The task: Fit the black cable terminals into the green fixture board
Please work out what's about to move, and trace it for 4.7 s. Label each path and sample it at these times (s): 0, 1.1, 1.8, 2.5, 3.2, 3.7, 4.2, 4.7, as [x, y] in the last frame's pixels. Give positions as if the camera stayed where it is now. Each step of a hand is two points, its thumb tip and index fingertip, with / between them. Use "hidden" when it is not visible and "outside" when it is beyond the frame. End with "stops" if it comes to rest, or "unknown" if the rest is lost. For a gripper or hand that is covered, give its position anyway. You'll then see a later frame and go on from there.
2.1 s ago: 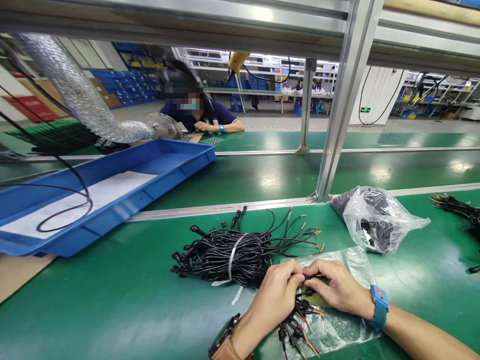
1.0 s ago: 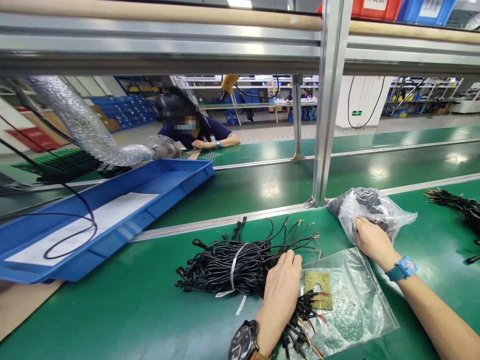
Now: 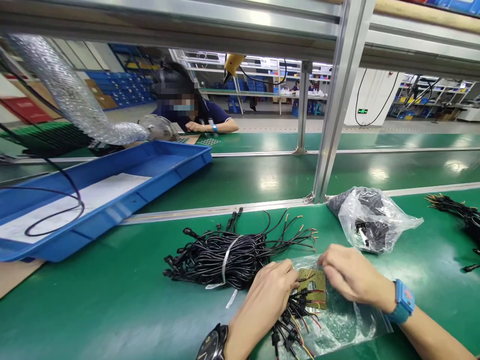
small black rubber grommet: hidden hidden [320, 256] [314, 273] [312, 272] [313, 272] [310, 272] [307, 272]
left hand: [294, 279]/[293, 291] [290, 274]/[295, 284] [305, 283]/[311, 286] [303, 275]/[307, 287] [303, 275]/[305, 287] [296, 275]/[298, 280] [294, 277]/[297, 289] [294, 272]/[296, 284]

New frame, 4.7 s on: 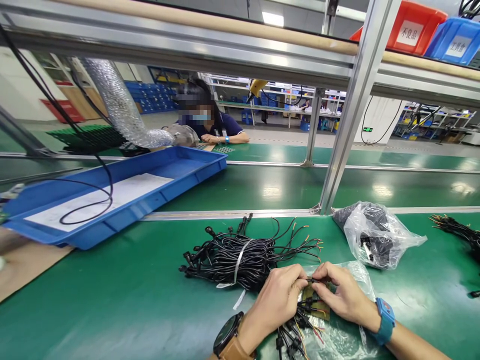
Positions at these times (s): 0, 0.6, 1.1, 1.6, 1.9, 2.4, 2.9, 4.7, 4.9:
left hand: [301, 279]/[302, 291] [298, 284]/[300, 297] [301, 277]/[304, 285] [297, 281]/[299, 294] [298, 281]/[299, 294] [297, 278]/[299, 291] [296, 281]/[298, 293] [295, 279]/[300, 263] [287, 271]/[297, 265]
right hand: [315, 285]/[315, 285] [310, 291]/[308, 296] [311, 282]/[311, 281] [308, 287]/[309, 290] [307, 287]/[306, 292] [312, 286]/[310, 286] [309, 288]/[307, 291] unknown

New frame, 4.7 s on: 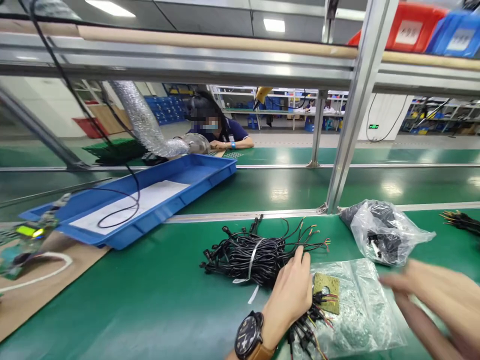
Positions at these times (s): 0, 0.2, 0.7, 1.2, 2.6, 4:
small black rubber grommet: hidden hidden hidden [369, 235] hidden [331, 261]
left hand: [305, 276]/[309, 260] [297, 268]/[307, 263] [298, 265]/[307, 262] [311, 283]/[313, 287] [304, 284]/[309, 287] [322, 277]/[326, 289]

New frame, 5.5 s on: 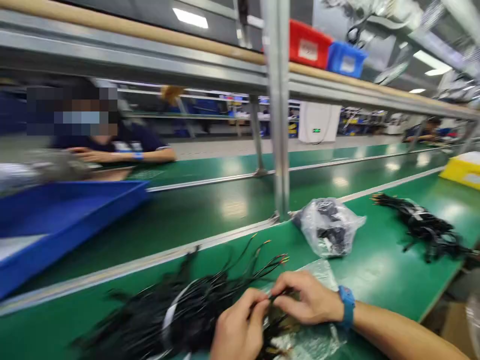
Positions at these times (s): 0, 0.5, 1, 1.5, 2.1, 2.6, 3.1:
black cable with stripped wire ends: [270, 298] [264, 301] [267, 308] [268, 304] [268, 311] [268, 307] [265, 310]
small black rubber grommet: [274, 297] [271, 298] [271, 307] [271, 302] hidden hidden [268, 308]
left hand: [258, 306]/[263, 318] [265, 304]/[268, 309] [260, 309]/[259, 327] [264, 307]/[266, 317] [260, 312]/[261, 325] stops
right hand: [274, 307]/[269, 303] [278, 299]/[274, 302] [275, 311]/[272, 314] [277, 307]/[274, 308] [277, 313]/[271, 319] stops

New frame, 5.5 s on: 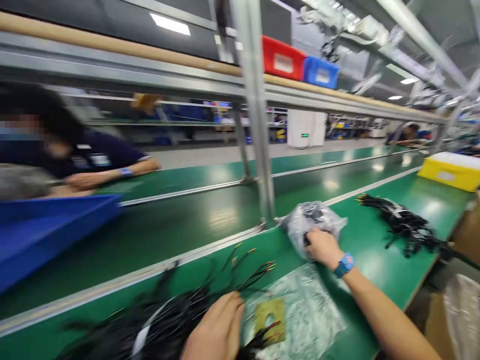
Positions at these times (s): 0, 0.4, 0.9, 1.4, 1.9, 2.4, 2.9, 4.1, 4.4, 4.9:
black cable with stripped wire ends: hidden hidden [255, 282] [253, 295] [254, 311] [254, 321] [249, 322] [256, 320] [250, 312] [247, 310]
small black rubber grommet: [307, 239] [305, 243] [284, 256] [276, 271] hidden hidden hidden [266, 287] [257, 302] [258, 303]
left hand: [242, 309]/[248, 304] [235, 313]/[247, 301] [236, 306]/[248, 304] [242, 317]/[248, 320] [240, 332]/[245, 337] [241, 328]/[244, 339] [235, 335]/[247, 337] [254, 319]/[258, 324] [248, 313]/[254, 323] [247, 310]/[252, 321]
right hand: [310, 247]/[310, 246] [309, 245]/[307, 248] [285, 259]/[281, 262] [274, 278]/[271, 277] [271, 280]/[270, 286] [262, 304]/[264, 314] [254, 321]/[263, 329] [263, 292]/[252, 289] [254, 309]/[244, 312] [256, 312]/[246, 315]

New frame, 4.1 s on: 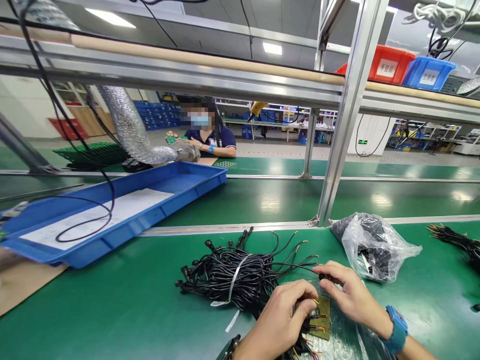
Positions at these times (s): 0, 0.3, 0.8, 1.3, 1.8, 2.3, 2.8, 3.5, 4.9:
black cable with stripped wire ends: [312, 301] [310, 291] [307, 289] [307, 292] [306, 289] [311, 290] [308, 291] [308, 287] [311, 291]
small black rubber grommet: [323, 277] [317, 286] [316, 288] [317, 289] [320, 287] [317, 289] [315, 291] [314, 287] [316, 292]
left hand: [311, 300]/[313, 306] [308, 291]/[311, 302] [307, 289]/[310, 300] [309, 295]/[310, 306] [310, 292]/[308, 300] [308, 293]/[313, 298] [305, 290]/[307, 303] [307, 293]/[310, 304] [308, 294]/[312, 303]
right hand: [320, 280]/[310, 272] [314, 291]/[304, 288] [315, 294]/[305, 292] [313, 296]/[305, 295] [316, 295]/[308, 290] [314, 296]/[306, 292] [315, 298]/[302, 290] [316, 293]/[302, 287] [314, 294]/[304, 291]

